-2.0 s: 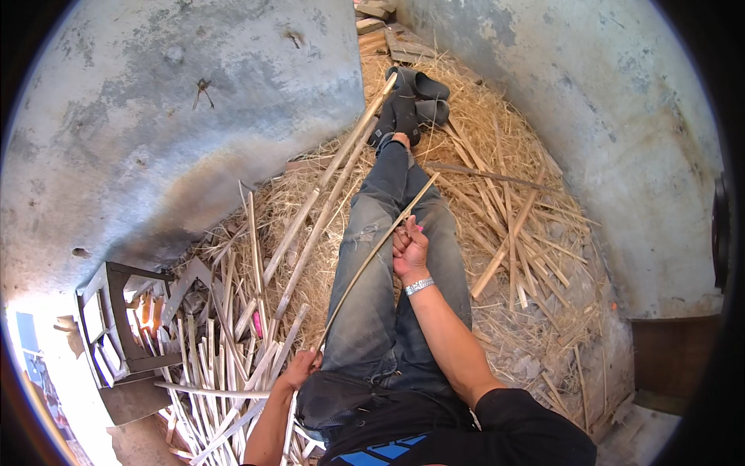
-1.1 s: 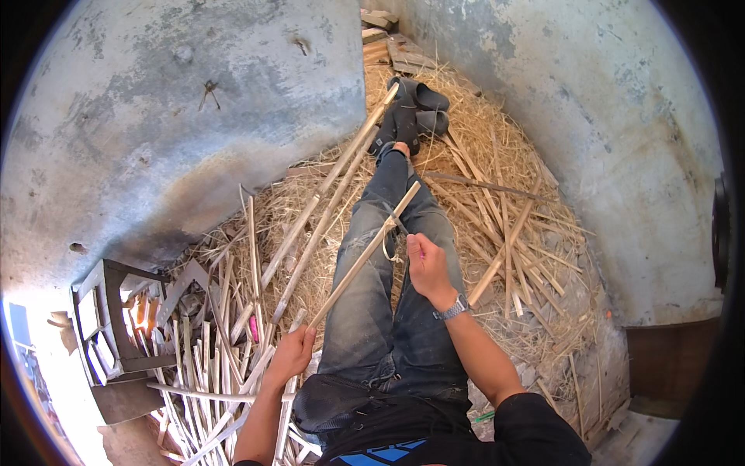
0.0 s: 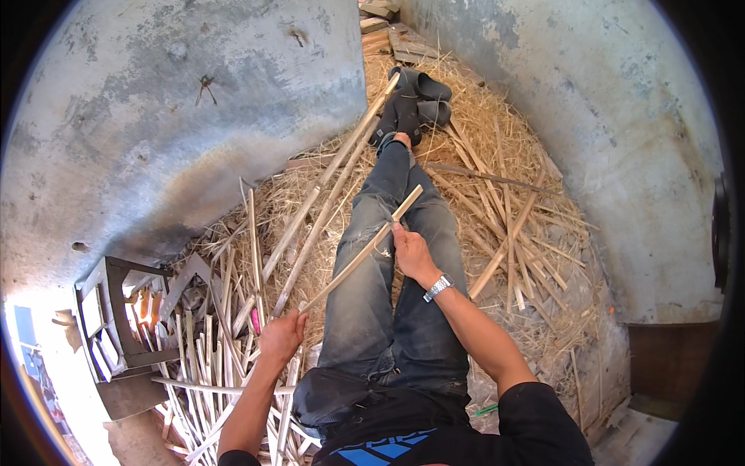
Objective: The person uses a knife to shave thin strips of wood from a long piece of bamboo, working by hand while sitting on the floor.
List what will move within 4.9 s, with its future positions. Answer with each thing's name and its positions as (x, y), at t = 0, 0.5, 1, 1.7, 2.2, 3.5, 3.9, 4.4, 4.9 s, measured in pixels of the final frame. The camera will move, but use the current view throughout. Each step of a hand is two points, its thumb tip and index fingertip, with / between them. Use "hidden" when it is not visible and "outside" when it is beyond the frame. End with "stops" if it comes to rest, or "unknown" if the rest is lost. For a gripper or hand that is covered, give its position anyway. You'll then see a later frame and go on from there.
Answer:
bamboo strip: (363, 254) (366, 246) (366, 252) (373, 238) (371, 240) (370, 235) stops
knife with pink handle: (395, 226) (386, 233) (429, 223) (376, 264) (380, 248) (391, 229) (400, 209) (398, 212) (421, 192)
left hand: (305, 316)/(294, 322) (306, 310)/(296, 316) (310, 320)/(302, 324) (324, 311)/(318, 318) (325, 315)/(317, 323) (322, 311)/(315, 318) stops
right hand: (396, 223)/(400, 247) (389, 228)/(398, 256) (418, 219)/(419, 237) (374, 264)/(392, 270) (380, 248)/(399, 250) (393, 225)/(403, 241) (406, 212)/(414, 232) (401, 213)/(408, 234) (418, 194)/(421, 221)

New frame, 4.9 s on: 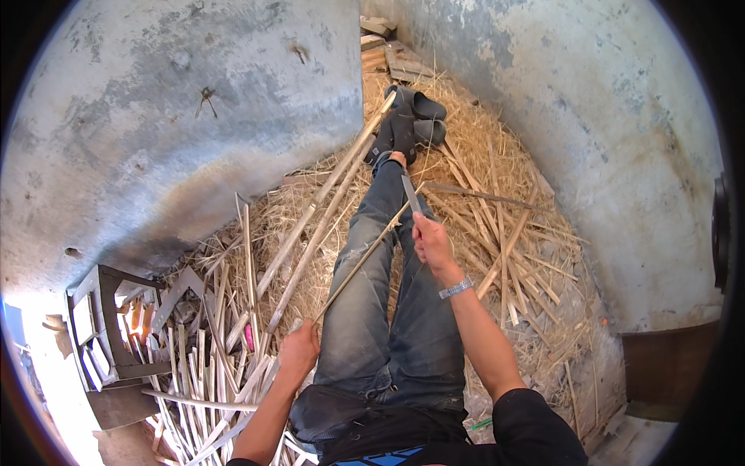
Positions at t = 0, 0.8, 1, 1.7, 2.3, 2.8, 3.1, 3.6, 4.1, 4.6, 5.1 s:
bamboo strip: (369, 253) (366, 252) (365, 252) (368, 248) (365, 250) (365, 271) (373, 271) (375, 273) (376, 304) (378, 306) (376, 296)
knife with pink handle: (417, 212) (435, 203) (430, 211) (375, 259) (371, 269) (391, 293) (430, 249) (431, 224) (412, 262) (424, 255) (446, 222)
left hand: (316, 329)/(309, 331) (318, 328)/(311, 331) (318, 327)/(312, 332) (323, 321)/(316, 326) (321, 324)/(314, 329) (318, 342)/(311, 348) (318, 350)/(313, 351) (319, 348)/(315, 346) (318, 344)/(314, 343) (318, 341)/(311, 340) (315, 349)/(307, 351)
right hand: (414, 215)/(417, 241) (416, 210)/(417, 220) (423, 211)/(422, 227) (376, 258)/(392, 271) (374, 262)/(389, 271) (384, 285)/(393, 298) (409, 248)/(414, 263) (412, 234)/(416, 244) (419, 276)/(432, 272) (423, 276)/(432, 275) (439, 230)/(433, 248)

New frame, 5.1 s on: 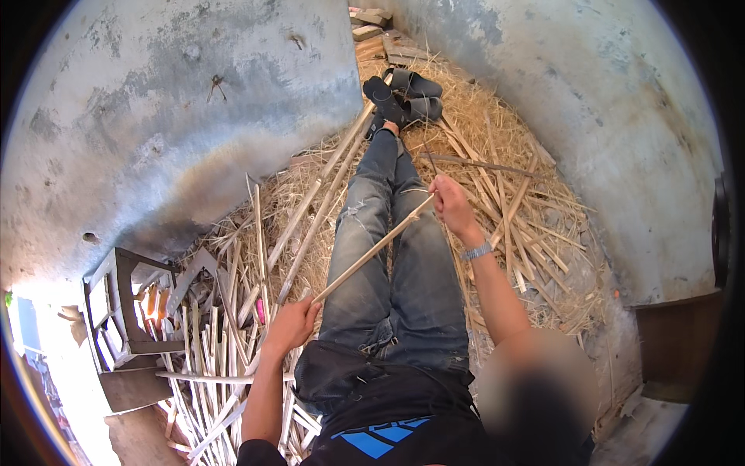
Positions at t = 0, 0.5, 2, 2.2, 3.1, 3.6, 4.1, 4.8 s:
bamboo strip: (375, 249) (352, 249) (360, 249) (359, 250) (355, 248) (357, 249) (350, 255) (350, 259)
knife with pink handle: (436, 176) (386, 239) (398, 214) (380, 245) (380, 225) (415, 218) (383, 243) (384, 239)
left hand: (318, 306)/(312, 310) (299, 324)/(295, 326) (302, 318)/(297, 318) (304, 321)/(298, 320) (305, 317)/(298, 320) (306, 321)/(301, 323) (299, 327)/(292, 332) (302, 330)/(297, 338)
right hand: (430, 183)/(427, 202) (388, 239)/(396, 252) (402, 221)/(399, 244) (375, 247)/(386, 256) (377, 227)/(382, 243) (402, 220)/(402, 235) (373, 243)/(388, 261) (375, 238)/(390, 256)

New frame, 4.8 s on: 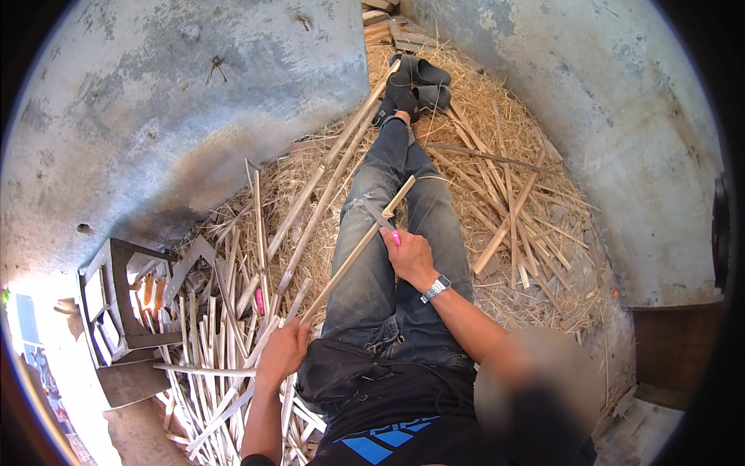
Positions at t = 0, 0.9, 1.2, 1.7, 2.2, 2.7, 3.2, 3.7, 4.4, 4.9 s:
bamboo strip: (357, 250) (363, 250) (369, 248) (334, 260) (324, 260) (336, 259) (328, 263) (367, 229) (362, 232) (357, 240)
knife with pink handle: (392, 231) (396, 219) (436, 202) (425, 207) (423, 207) (420, 206) (422, 207) (412, 214) (389, 230) (386, 227)
left hand: (306, 325)/(300, 332) (319, 325)/(316, 344) (305, 320)/(302, 330) (364, 247)/(365, 225) (366, 230)/(364, 229) (347, 217)/(349, 226) (291, 241)/(287, 237) (310, 291)/(307, 300) (316, 300)/(311, 311) (310, 310)/(302, 321)
right hand: (384, 230)/(398, 248) (400, 215)/(396, 242) (422, 197)/(416, 210) (405, 205)/(406, 217) (403, 210)/(405, 222) (402, 209)/(405, 219) (406, 209)/(411, 222) (408, 209)/(410, 228) (381, 236)/(399, 244) (380, 232)/(399, 237)

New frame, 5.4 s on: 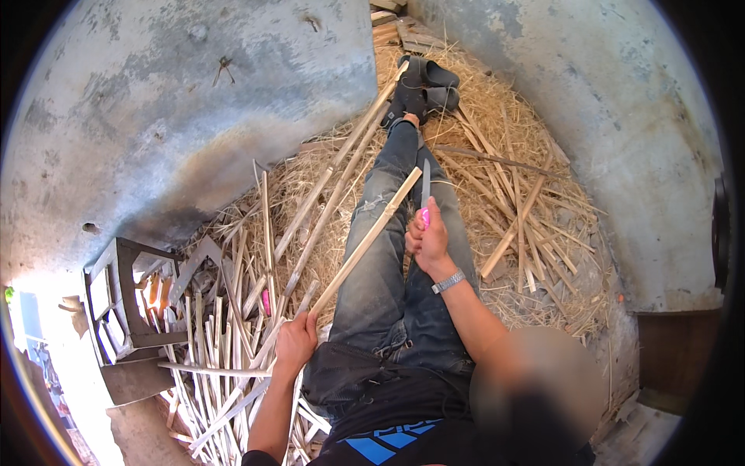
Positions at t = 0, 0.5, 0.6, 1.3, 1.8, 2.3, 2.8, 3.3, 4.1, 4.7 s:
bamboo strip: (365, 242) (367, 243) (366, 243) (362, 248) (363, 228) (381, 201) (390, 198) (392, 226) (358, 243) (382, 203)
knife with pink handle: (425, 209) (396, 214) (403, 198) (395, 190) (478, 144) (421, 199) (394, 237) (392, 231) (391, 221) (381, 211)
left hand: (314, 316)/(308, 324) (315, 313)/(309, 322) (315, 313)/(310, 321) (306, 299)/(299, 306) (313, 294)/(309, 306) (338, 274)/(340, 290) (351, 269)/(351, 287) (340, 284)/(328, 290) (292, 322)/(284, 316) (335, 275)/(334, 288)
right hand: (429, 200)/(421, 229) (386, 219)/(393, 208) (390, 210)/(396, 202) (394, 206)/(407, 209) (464, 146)/(465, 160) (423, 198)/(423, 225) (383, 237)/(396, 254) (397, 232)/(403, 248) (396, 223)/(404, 235) (382, 212)/(391, 225)

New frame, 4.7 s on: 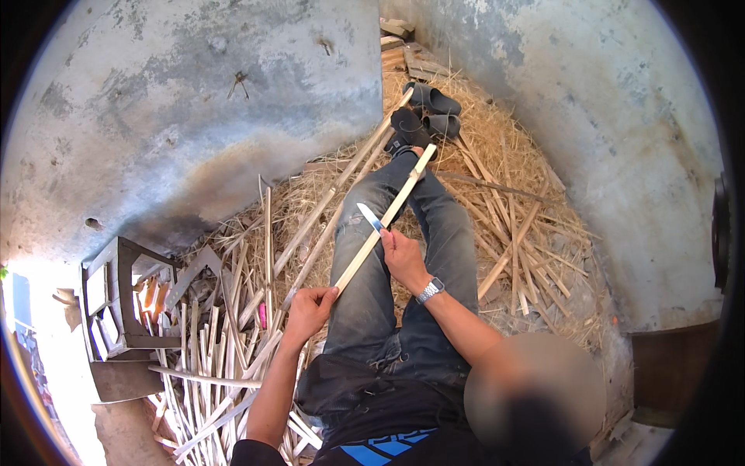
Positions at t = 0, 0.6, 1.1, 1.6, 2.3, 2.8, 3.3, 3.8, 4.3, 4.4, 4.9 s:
bamboo strip: (384, 223) (396, 214) (387, 235) (387, 230) (396, 222) (397, 221) (395, 221) (396, 222) (399, 224) (399, 225) (401, 191)
knife with pink handle: (382, 231) (372, 271) (381, 263) (400, 216) (377, 265) (418, 205) (379, 252) (404, 213) (379, 255) (376, 262) (398, 247)
left hand: (335, 289)/(333, 301) (345, 285)/(347, 297) (321, 313)/(319, 321) (334, 291)/(339, 309) (338, 280)/(348, 300) (340, 281)/(351, 301) (342, 281)/(352, 299) (343, 280)/(353, 299) (345, 281)/(354, 299) (344, 280)/(354, 298) (350, 271)/(363, 288)
right hand: (384, 231)/(391, 245) (379, 270)/(388, 284) (386, 263)/(394, 276) (406, 215)/(411, 229) (383, 266)/(392, 277) (418, 202)/(423, 217) (384, 250)/(392, 261) (405, 213)/(410, 225) (384, 254)/(394, 268) (380, 263)/(391, 276) (398, 252)/(401, 276)

